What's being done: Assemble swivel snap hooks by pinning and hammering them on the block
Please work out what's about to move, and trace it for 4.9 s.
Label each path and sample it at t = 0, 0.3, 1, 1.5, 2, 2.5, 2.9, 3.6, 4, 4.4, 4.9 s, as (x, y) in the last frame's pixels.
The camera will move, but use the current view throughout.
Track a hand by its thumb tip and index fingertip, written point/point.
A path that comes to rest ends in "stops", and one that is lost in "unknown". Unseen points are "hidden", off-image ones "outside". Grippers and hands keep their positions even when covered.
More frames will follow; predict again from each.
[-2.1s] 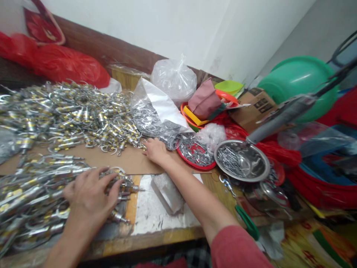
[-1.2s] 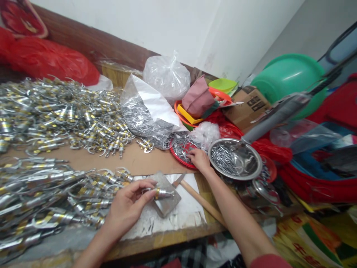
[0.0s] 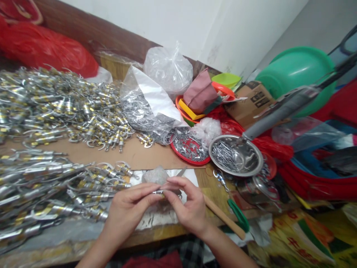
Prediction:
wooden-handled hammer: (219, 212) (219, 212) (219, 212) (219, 212) (219, 212) (219, 212) (219, 212) (187, 207) (195, 188) (210, 201) (210, 201)
silver and brass swivel snap hook: (159, 192) (160, 194) (159, 203) (159, 205) (157, 207) (156, 206) (155, 206) (156, 205) (156, 206) (158, 201) (158, 199)
left hand: (158, 195)/(161, 187) (159, 197)/(161, 188) (158, 195)/(159, 195) (157, 201)/(151, 177) (157, 202)/(149, 175) (156, 203)/(148, 173) (156, 204)/(148, 173) (156, 202)/(147, 172) (156, 202)/(154, 185) (157, 200)/(157, 201) (158, 200)/(162, 198)
right hand: (166, 193)/(167, 181) (167, 193)/(171, 182) (170, 206)/(158, 199) (194, 153)/(189, 151) (192, 151)/(189, 150) (155, 199)/(151, 201) (176, 184)/(171, 179) (196, 215)/(179, 199) (196, 193)/(193, 182) (192, 154)/(189, 152) (189, 153)/(189, 151)

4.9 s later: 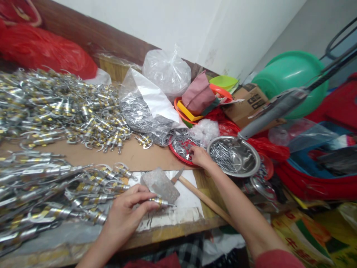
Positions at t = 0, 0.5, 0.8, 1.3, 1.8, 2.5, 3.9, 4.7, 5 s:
wooden-handled hammer: (203, 197) (203, 197) (203, 197) (203, 197) (203, 197) (203, 197) (203, 197) (186, 205) (191, 197)
left hand: (157, 201)/(161, 198) (157, 200)/(156, 183) (158, 200)/(162, 195) (155, 201)/(157, 205) (160, 209)/(156, 185) (157, 206)/(145, 173) (155, 206)/(146, 173) (155, 204)/(145, 172) (156, 207)/(154, 184)
right hand: (188, 154)/(188, 151) (163, 187)/(159, 181) (162, 194)/(159, 188) (171, 211)/(162, 209) (161, 210)/(159, 207) (192, 158)/(187, 151) (166, 188)/(156, 187) (198, 215)/(182, 199) (195, 204)/(189, 188)

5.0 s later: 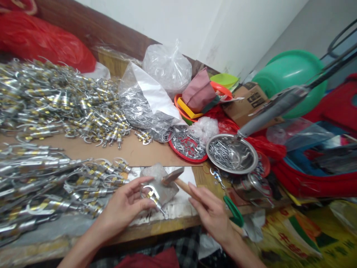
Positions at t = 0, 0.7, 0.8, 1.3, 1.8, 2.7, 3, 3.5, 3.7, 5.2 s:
wooden-handled hammer: (191, 191) (204, 193) (204, 193) (204, 193) (204, 193) (204, 193) (204, 193) (204, 193) (204, 193) (190, 184)
silver and brass swivel snap hook: (155, 199) (155, 196) (155, 196) (154, 190) (157, 193) (155, 195) (155, 200) stops
left hand: (156, 201)/(154, 178) (150, 193)/(155, 195) (151, 195)/(156, 195) (155, 195)/(157, 183) (156, 196)/(161, 192) (160, 201)/(155, 178) (158, 198)/(150, 172) (155, 197)/(147, 169) (154, 197)/(147, 169) (155, 199)/(149, 171)
right hand: (194, 198)/(188, 183) (185, 145)/(187, 142) (187, 145)/(189, 142) (159, 189)/(154, 187) (162, 196)/(158, 189) (162, 202)/(156, 196) (195, 152)/(190, 143) (188, 151)/(185, 149) (168, 180)/(162, 183) (188, 180)/(189, 170)

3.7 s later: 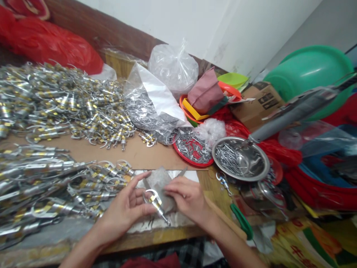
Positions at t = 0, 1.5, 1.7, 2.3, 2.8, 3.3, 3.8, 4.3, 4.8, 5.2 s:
wooden-handled hammer: (216, 208) (195, 192) (200, 194) (191, 213) (201, 198) (223, 218) stops
silver and brass swivel snap hook: (157, 205) (159, 205) (158, 206) (156, 203) (118, 187) (125, 187) (125, 187) hidden hidden hidden
silver and brass swivel snap hook: hidden hidden hidden hidden hidden (125, 139) (149, 168) (158, 196) stops
left hand: (157, 204)/(150, 174) (158, 207)/(152, 176) (158, 207)/(151, 176) (159, 207)/(151, 174) (110, 172)/(105, 170) (130, 134)/(127, 127) (151, 162)/(151, 160) (156, 196)/(154, 193) (154, 202)/(160, 196) (155, 198)/(157, 197)
right hand: (172, 186)/(165, 189) (193, 186)/(194, 175) (199, 194)/(198, 187) (196, 220)/(184, 201) (194, 168)/(191, 163) (185, 148)/(183, 149) (193, 152)/(189, 145) (170, 185)/(175, 168) (167, 200)/(170, 182) (172, 211)/(159, 207)

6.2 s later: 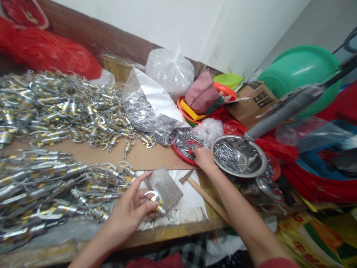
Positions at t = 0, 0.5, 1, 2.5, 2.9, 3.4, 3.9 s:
wooden-handled hammer: (210, 200) (210, 200) (210, 200) (210, 200) (201, 189) (204, 193) (197, 215)
silver and brass swivel snap hook: (158, 205) (156, 203) (153, 199) (157, 206) stops
left hand: (160, 199)/(152, 175) (155, 200)/(147, 171) (155, 199)/(148, 172) (155, 201)/(160, 195) (154, 199)/(158, 197) (158, 199)/(151, 172) (157, 199)/(148, 170)
right hand: (196, 156)/(190, 153) (171, 182)/(168, 187) (163, 207)/(154, 211) (167, 211)/(156, 212) (203, 190)/(204, 178) (200, 196)/(198, 185) (197, 216)/(178, 195)

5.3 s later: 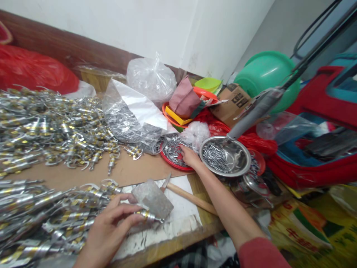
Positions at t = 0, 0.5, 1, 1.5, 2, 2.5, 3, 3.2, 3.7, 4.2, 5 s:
wooden-handled hammer: (192, 199) (192, 199) (192, 199) (192, 199) (192, 199) (192, 199) (192, 199) (192, 199) (192, 199) (192, 199) (192, 208)
silver and brass swivel snap hook: (146, 214) (151, 215) (142, 213) (147, 214) (143, 218) (144, 224) (143, 221) (143, 222) (143, 220) (139, 219) (144, 222)
left hand: (142, 214)/(143, 212) (145, 217)/(151, 214) (142, 217)/(144, 199) (143, 216)/(147, 218) (146, 228)/(144, 201) (144, 214)/(141, 194) (142, 218)/(139, 191) (142, 219)/(139, 191) (141, 219)/(139, 190) (142, 217)/(139, 190) (143, 218)/(137, 188)
right hand: (181, 153)/(178, 148) (183, 152)/(181, 153) (148, 213)/(143, 212) (159, 229)/(147, 227) (149, 229)/(145, 222) (179, 154)/(180, 150) (183, 155)/(184, 152) (179, 157)/(177, 158) (150, 209)/(140, 215) (146, 231)/(134, 227) (195, 217)/(184, 202)

